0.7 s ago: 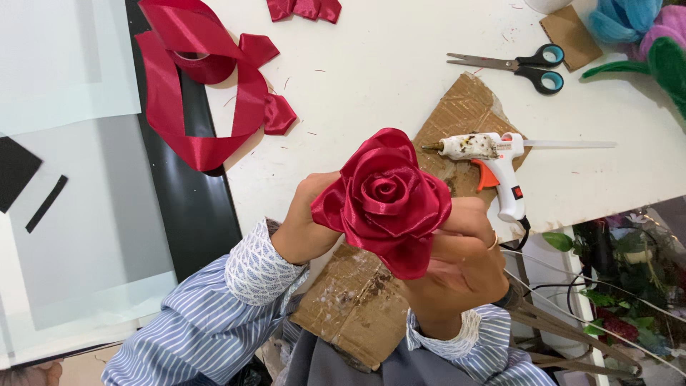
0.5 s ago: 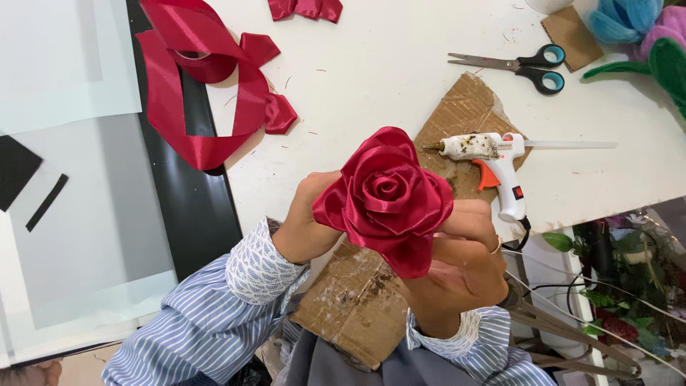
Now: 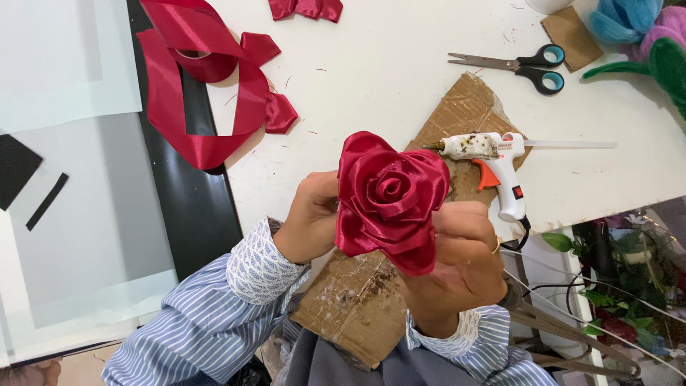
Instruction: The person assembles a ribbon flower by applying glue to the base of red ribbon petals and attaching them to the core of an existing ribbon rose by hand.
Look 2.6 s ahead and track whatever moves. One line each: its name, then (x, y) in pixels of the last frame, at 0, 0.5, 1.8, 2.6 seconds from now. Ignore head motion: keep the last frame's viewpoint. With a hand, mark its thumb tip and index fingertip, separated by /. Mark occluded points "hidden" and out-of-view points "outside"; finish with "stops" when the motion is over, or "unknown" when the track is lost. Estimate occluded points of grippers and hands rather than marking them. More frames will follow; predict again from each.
red satin ribbon rose: (391, 198) (395, 203) (396, 231) (395, 225)
left hand: (374, 212)/(381, 195) (377, 215)/(388, 191) (384, 217)/(409, 203) (380, 217)/(403, 198)
right hand: (394, 229)/(423, 245) (401, 229)/(438, 242) (404, 237)/(426, 243) (402, 237)/(426, 245)

